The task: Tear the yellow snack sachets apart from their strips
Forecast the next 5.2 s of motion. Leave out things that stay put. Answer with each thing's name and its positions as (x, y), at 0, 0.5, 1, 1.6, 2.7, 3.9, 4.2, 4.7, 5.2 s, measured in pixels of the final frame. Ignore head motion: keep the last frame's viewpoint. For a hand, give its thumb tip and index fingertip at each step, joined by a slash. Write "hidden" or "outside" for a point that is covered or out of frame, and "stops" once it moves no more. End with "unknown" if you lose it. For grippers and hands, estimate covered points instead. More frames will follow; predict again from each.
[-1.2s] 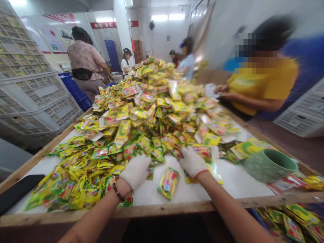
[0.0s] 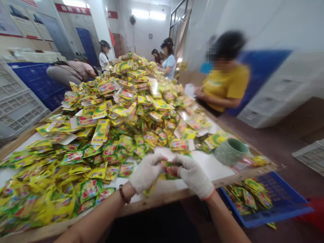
yellow-green snack box: (101, 132) (101, 132) (100, 130) (134, 172) (144, 173) (143, 171) (145, 181) (142, 186) (145, 227)
bunch of small snack sachets: (170, 169) (154, 158) (152, 161) (149, 172) (154, 163) hidden hidden hidden hidden
left hand: (166, 164)/(169, 165) (150, 154)/(148, 158) (107, 134)/(93, 122) (133, 178)/(135, 159) (141, 176)/(143, 166) (145, 173)/(147, 165) (145, 173)/(142, 162) (140, 170)/(140, 163) (135, 191)/(137, 190)
right hand: (173, 168)/(168, 166) (156, 156)/(157, 151) (151, 155)/(152, 149) (147, 168)/(148, 162) (154, 162)/(150, 157) (148, 170)/(151, 174) (152, 169)/(155, 162) (149, 169)/(147, 164) (151, 177)/(146, 177)

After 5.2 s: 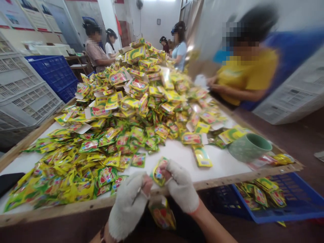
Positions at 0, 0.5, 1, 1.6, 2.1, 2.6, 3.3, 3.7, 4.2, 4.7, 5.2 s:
yellow-green snack box: (162, 213) (161, 215) (160, 237) (162, 241) outside (169, 165) (166, 170) stops
bunch of small snack sachets: hidden hidden hidden hidden hidden hidden (152, 146) (164, 151) (169, 147) (175, 145) (160, 149)
left hand: (149, 180)/(152, 178) (154, 208)/(155, 200) (154, 218)/(153, 210) (158, 218)/(157, 220) (155, 227)/(164, 223) (165, 174)/(167, 161) (143, 155)/(143, 158) (127, 159)/(123, 162) (124, 150)/(126, 146) (127, 159)/(126, 159) (160, 147)/(155, 144)
right hand: (164, 167)/(160, 167) (168, 210)/(166, 203) (168, 222)/(166, 209) (167, 214)/(168, 223) (173, 226)/(168, 229) (180, 165)/(178, 157) (161, 148)/(158, 140) (162, 146)/(159, 144) (169, 141)/(171, 141) (174, 141)/(174, 143) (163, 144)/(164, 147)

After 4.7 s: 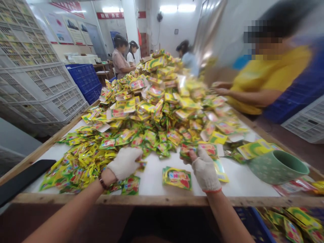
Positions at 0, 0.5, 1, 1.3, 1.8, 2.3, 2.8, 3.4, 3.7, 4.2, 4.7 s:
yellow-green snack box: (208, 149) (208, 149) (209, 146) (196, 150) (181, 161) (175, 160) (169, 176) (171, 194) (170, 193) (168, 191) (162, 180)
bunch of small snack sachets: (188, 153) (173, 154) (243, 163) (233, 158) (195, 159) hidden hidden hidden hidden hidden hidden
left hand: (139, 160)/(138, 160) (174, 153)/(168, 149) (205, 152)/(208, 144) (194, 156)/(198, 141) (174, 166)/(180, 151) (168, 163)/(173, 151) (169, 166)/(163, 151) (183, 204)/(183, 199) (182, 203)/(178, 198) (186, 200)/(183, 191) (171, 178)/(173, 163)
right hand: (188, 149)/(187, 151) (177, 150)/(178, 153) (238, 157)/(234, 162) (232, 152)/(229, 157) (194, 157)/(190, 153) (181, 165)/(175, 156) (178, 165)/(179, 156) (178, 174)/(178, 153) (179, 177)/(168, 170) (179, 179)/(168, 167) (174, 179)/(169, 164)

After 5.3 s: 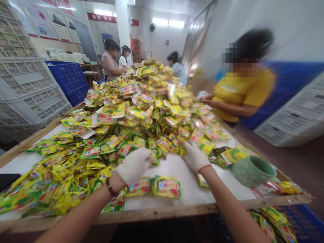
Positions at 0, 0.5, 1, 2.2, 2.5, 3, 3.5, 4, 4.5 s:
yellow-green snack box: (205, 146) (205, 146) (205, 146) (169, 173) (152, 156) (157, 175) (161, 173) (162, 175) (160, 180)
bunch of small snack sachets: hidden (185, 150) (168, 162) (188, 164) (194, 165) (174, 172) (172, 166) hidden hidden
left hand: (151, 158)/(151, 160) (156, 143)/(154, 141) (169, 162)/(165, 162) (171, 189)/(175, 171) (153, 166)/(157, 148) (148, 178)/(158, 164) (152, 175)/(162, 162) (165, 176)/(167, 170) (164, 172)/(162, 161)
right hand: (186, 155)/(182, 145) (185, 147)/(187, 149) (170, 158)/(171, 160) (178, 180)/(175, 186) (194, 167)/(191, 159) (175, 169)/(172, 164) (174, 170)/(173, 174) (174, 169)/(173, 168) (167, 176)/(165, 167)

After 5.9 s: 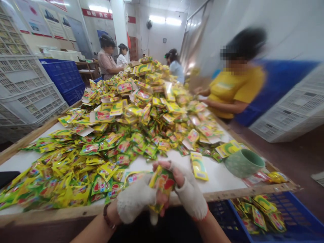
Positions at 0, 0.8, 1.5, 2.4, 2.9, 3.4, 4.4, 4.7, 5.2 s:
yellow-green snack box: (161, 188) (155, 190) (157, 186) (134, 164) (136, 168) stops
bunch of small snack sachets: hidden hidden hidden hidden (155, 149) (154, 147) (149, 150) (149, 143) (159, 134)
left hand: (169, 200)/(169, 199) (166, 201)/(166, 200) (167, 198)/(165, 193) (139, 175)/(137, 172) (144, 151)/(150, 149) unknown
right hand: (173, 171)/(158, 164) (162, 181)/(155, 164) (161, 178)/(157, 169) (170, 157)/(167, 153) (165, 147)/(159, 138) (164, 145)/(159, 140) (152, 146)/(148, 145) (148, 140)/(149, 137) (155, 129)/(156, 132)

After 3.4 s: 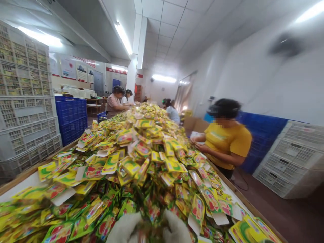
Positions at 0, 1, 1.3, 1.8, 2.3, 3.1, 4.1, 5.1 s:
yellow-green snack box: (142, 170) (142, 170) (142, 170) (137, 168) (137, 216) (144, 222) (145, 225) (141, 229)
bunch of small snack sachets: (151, 226) (145, 239) (145, 226) (159, 211) (153, 214) hidden hidden hidden
right hand: (164, 224)/(158, 212) (149, 230)/(143, 226) (145, 220)/(146, 209) (156, 206)/(155, 204) (153, 205)/(153, 206) (148, 219)/(149, 222) (150, 215)/(150, 218) (150, 214)/(154, 195)

